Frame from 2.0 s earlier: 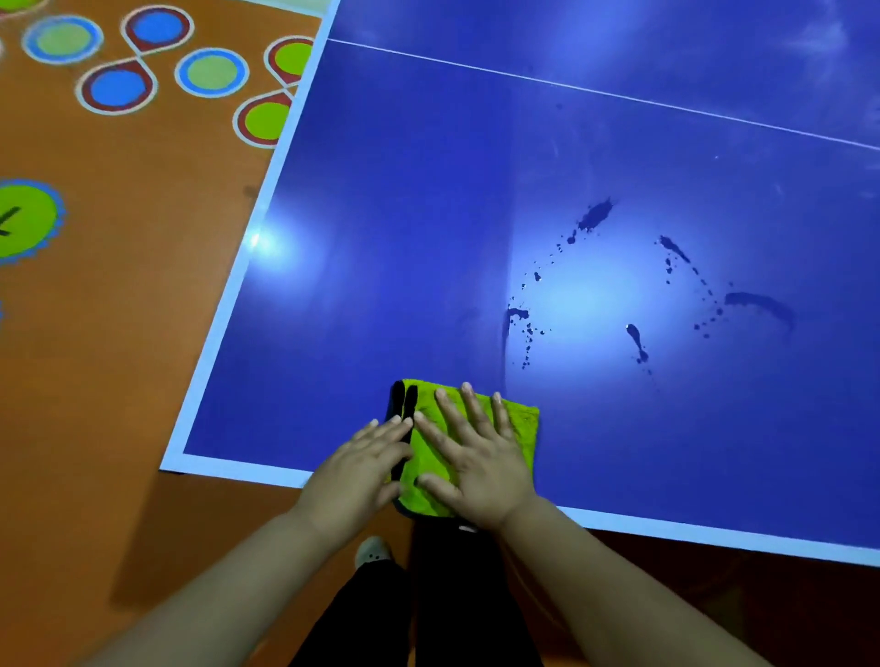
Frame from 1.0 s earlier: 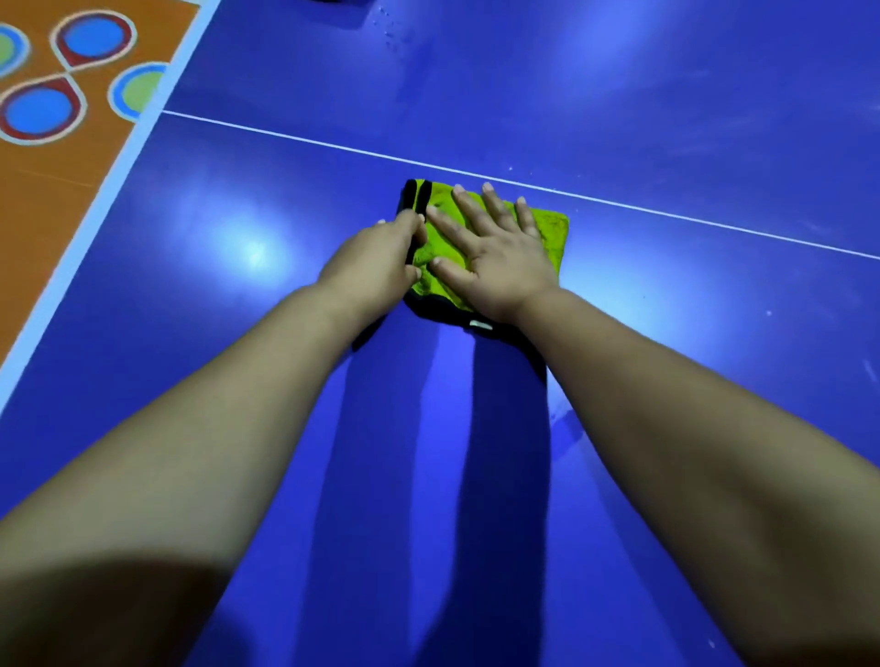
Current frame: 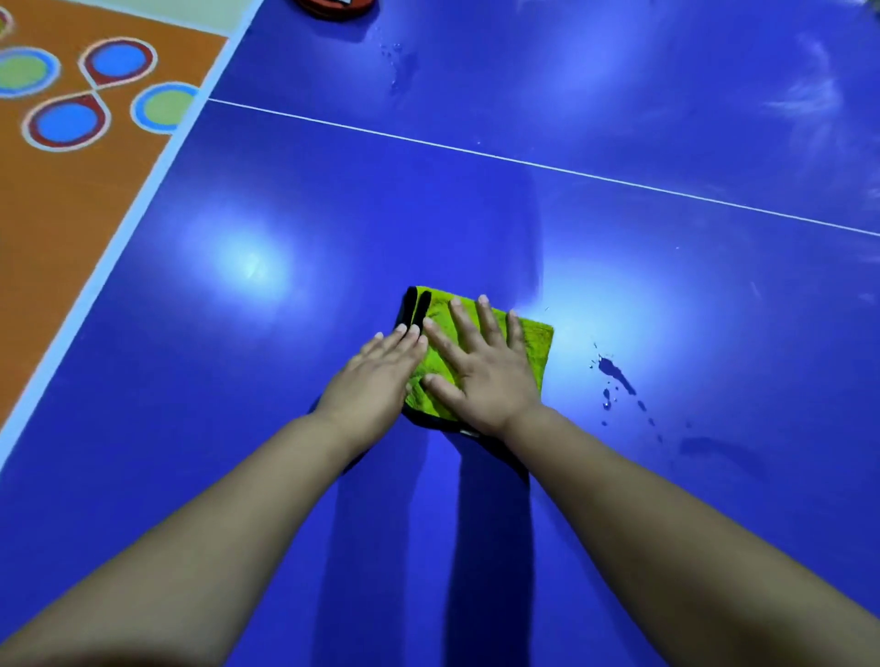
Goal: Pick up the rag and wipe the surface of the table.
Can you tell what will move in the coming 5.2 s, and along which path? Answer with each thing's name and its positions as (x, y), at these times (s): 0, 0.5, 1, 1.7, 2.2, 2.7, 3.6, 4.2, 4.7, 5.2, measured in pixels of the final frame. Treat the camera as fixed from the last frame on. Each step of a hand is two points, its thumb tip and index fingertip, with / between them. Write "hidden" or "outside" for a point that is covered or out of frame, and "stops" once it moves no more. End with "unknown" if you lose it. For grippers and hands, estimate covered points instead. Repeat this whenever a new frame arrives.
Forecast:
green rag with black trim: (476, 360) (448, 641) outside (548, 267) (565, 182) (599, 282) outside (670, 479) (672, 250) (691, 217)
left hand: (406, 369)/(426, 320) outside/(374, 639) outside (521, 322)/(511, 271) (508, 314)/(500, 274) (535, 380)/(530, 336) outside/(515, 637) (598, 536)/(591, 491) (663, 349)/(651, 325) (675, 355)/(664, 331)
right hand: (425, 374)/(427, 319) outside/(386, 588) outside/(415, 655) (518, 274)/(513, 229) (534, 181)/(534, 147) (566, 291)/(560, 247) outside (630, 506)/(617, 430) (638, 263)/(637, 217) (658, 228)/(657, 186)

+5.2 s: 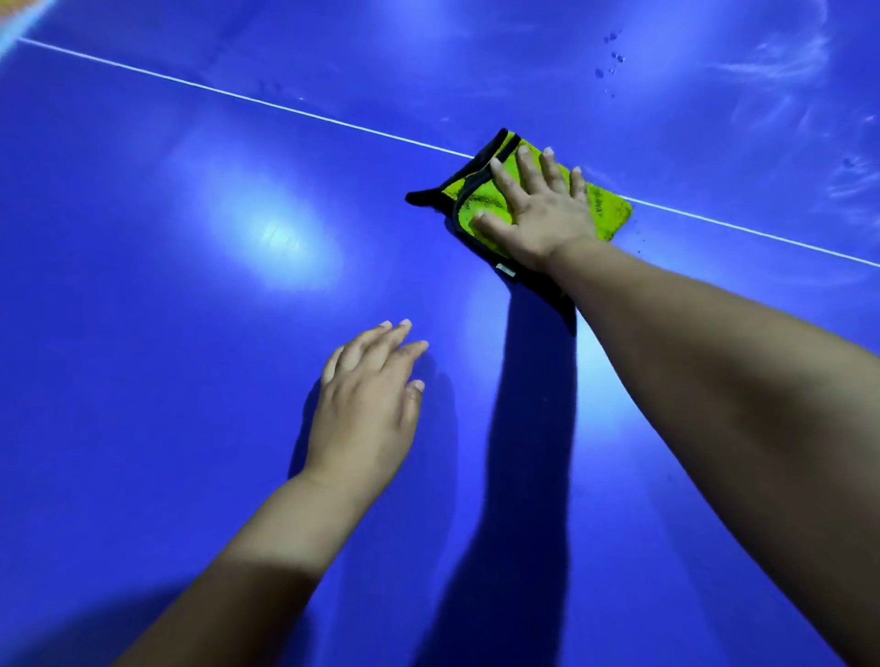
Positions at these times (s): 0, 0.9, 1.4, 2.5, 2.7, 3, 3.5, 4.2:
green rag with black trim: (531, 204) outside outside (634, 301) (647, 244) (658, 216) (660, 385) outside
left hand: (410, 382)/(417, 349) outside outside (555, 427)/(543, 392) (555, 419)/(543, 390) (554, 416)/(542, 387) (553, 424)/(546, 393) outside
right hand: (478, 214)/(494, 161) outside outside (591, 301)/(601, 247) (606, 246)/(612, 198) (616, 216)/(623, 172) (611, 390)/(618, 326) outside

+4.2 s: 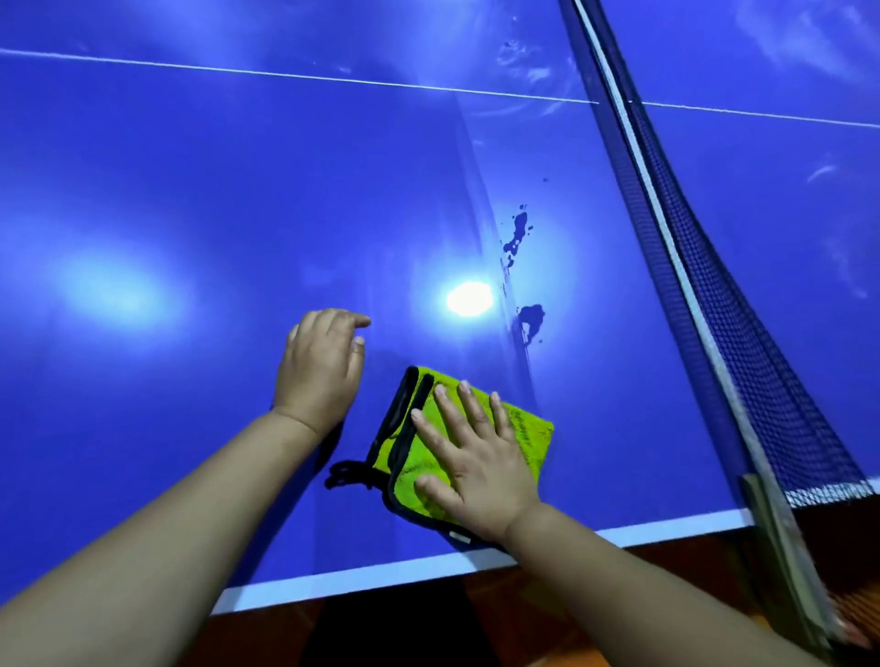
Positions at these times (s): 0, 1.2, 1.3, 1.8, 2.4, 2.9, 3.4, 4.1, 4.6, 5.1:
green rag with black trim: (458, 450) (478, 166) (474, 143) (467, 98) (506, 199) (559, 379) (616, 471) (562, 188) (535, 98) (565, 154)
left hand: (358, 337)/(362, 327) (430, 197)/(414, 182) (434, 196)/(413, 188) (435, 195)/(412, 189) (446, 190)/(421, 173) (488, 281)/(471, 254) (526, 280)/(519, 263) (496, 184)/(495, 184) stops
right hand: (417, 474)/(416, 410) (446, 169)/(447, 133) (443, 145)/(444, 112) (437, 98)/(438, 70) (473, 202)/(479, 164) (520, 392)/(524, 339) (573, 491)/(583, 422) (530, 184)/(542, 152) (510, 86)/(522, 64) (539, 143)/(552, 117)

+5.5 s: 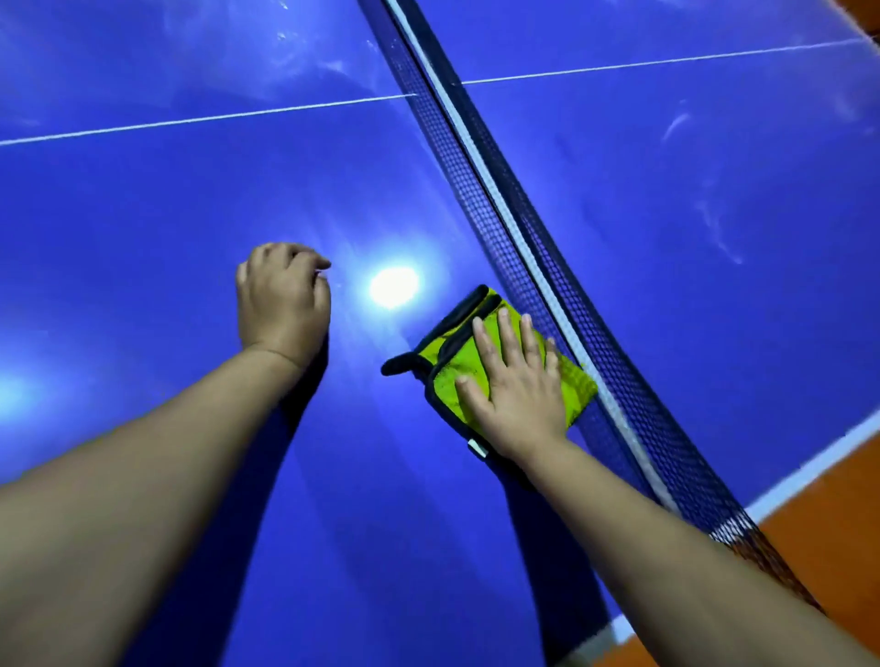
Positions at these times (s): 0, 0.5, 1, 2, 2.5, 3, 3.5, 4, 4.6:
green rag with black trim: (503, 374) (611, 566) (534, 344) (404, 114) (324, 141) (201, 141) outside (200, 184) (409, 140)
left hand: (311, 278)/(319, 271) (380, 389)/(395, 374) (371, 324)/(381, 314) (258, 204)/(239, 194) (227, 200)/(213, 171) outside outside (87, 217)/(64, 205) (247, 218)/(218, 203)
right hand: (460, 377)/(479, 320) (569, 563)/(603, 496) (489, 338)/(516, 283) (361, 96)/(390, 60) (286, 125)/(299, 84) (137, 140)/(165, 88) outside (166, 192)/(139, 145) (382, 135)/(389, 100)

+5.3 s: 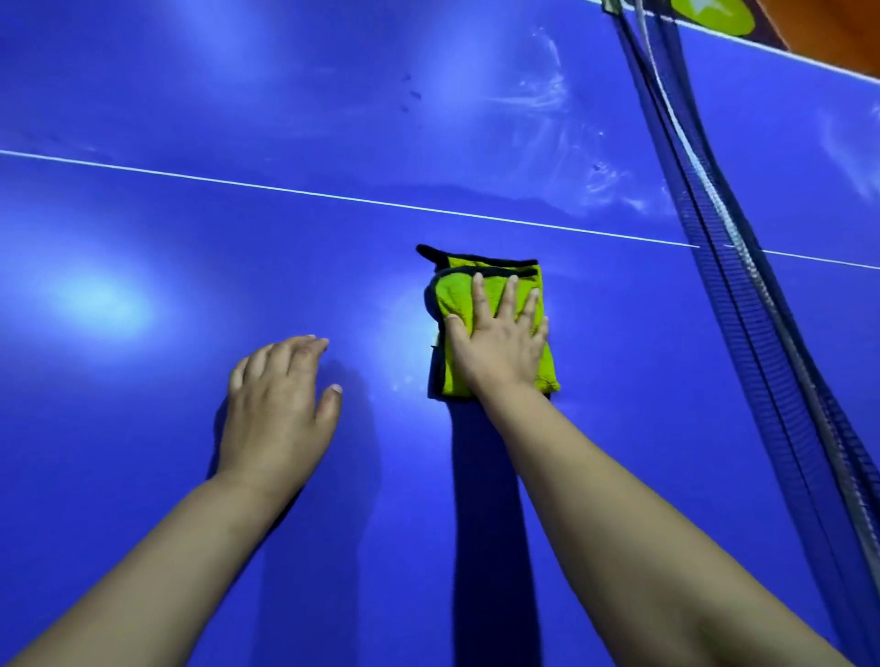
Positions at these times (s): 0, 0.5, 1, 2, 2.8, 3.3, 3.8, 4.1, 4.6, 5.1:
green rag with black trim: (492, 326) (354, 434) (598, 406) (673, 479) (346, 616) (650, 577) (828, 596) outside outside outside
left hand: (331, 389)/(317, 348) (265, 456)/(250, 411) (536, 458)/(514, 418) (502, 529)/(480, 481) outside/(226, 612) outside/(527, 616) outside/(658, 643) outside outside outside
right hand: (451, 314)/(482, 272) (316, 452)/(310, 382) (574, 409)/(572, 353) (633, 463)/(669, 418) (300, 666)/(300, 559) (628, 592)/(617, 508) (793, 587)/(804, 527) (770, 645)/(811, 594) (427, 662)/(467, 580) outside

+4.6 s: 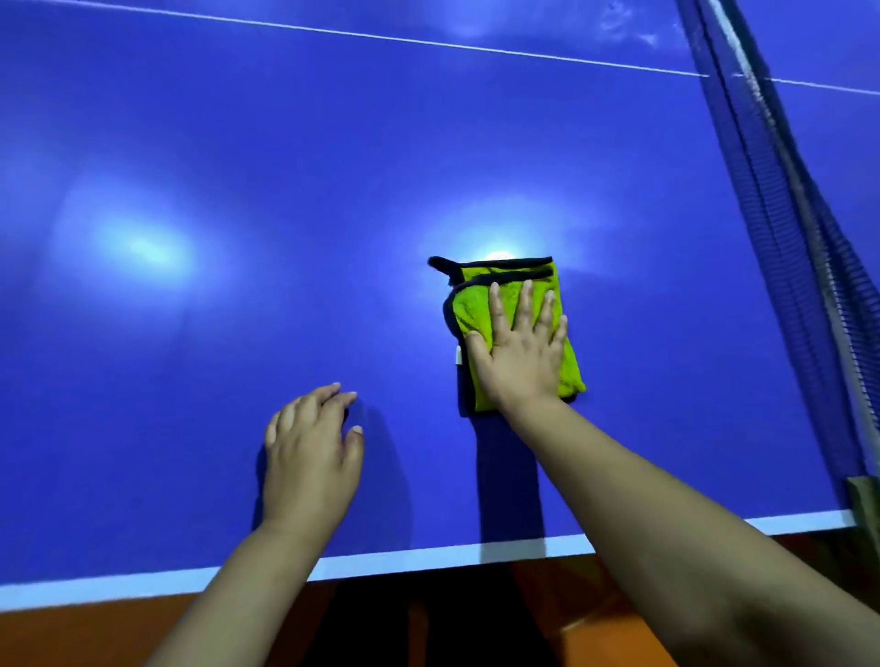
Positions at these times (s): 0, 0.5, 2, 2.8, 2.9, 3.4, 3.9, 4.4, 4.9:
green rag with black trim: (513, 334) (380, 426) (661, 439) (464, 497) (526, 488) (817, 476) (735, 502) (444, 517) (285, 500)
left hand: (350, 428)/(346, 402) (317, 473)/(303, 423) (497, 485)/(493, 447) (389, 520)/(387, 468) (448, 508)/(444, 460) (663, 520)/(660, 476) (567, 531)/(567, 488) (191, 630)/(193, 577) (54, 592)/(51, 535)
right hand: (471, 330)/(498, 282) (352, 459)/(338, 396) (617, 425)/(658, 381) (440, 537)/(426, 465) (505, 521)/(497, 450) (790, 476)/(800, 423) (691, 488)/(743, 451) (397, 511)/(444, 458) (215, 516)/(281, 426)

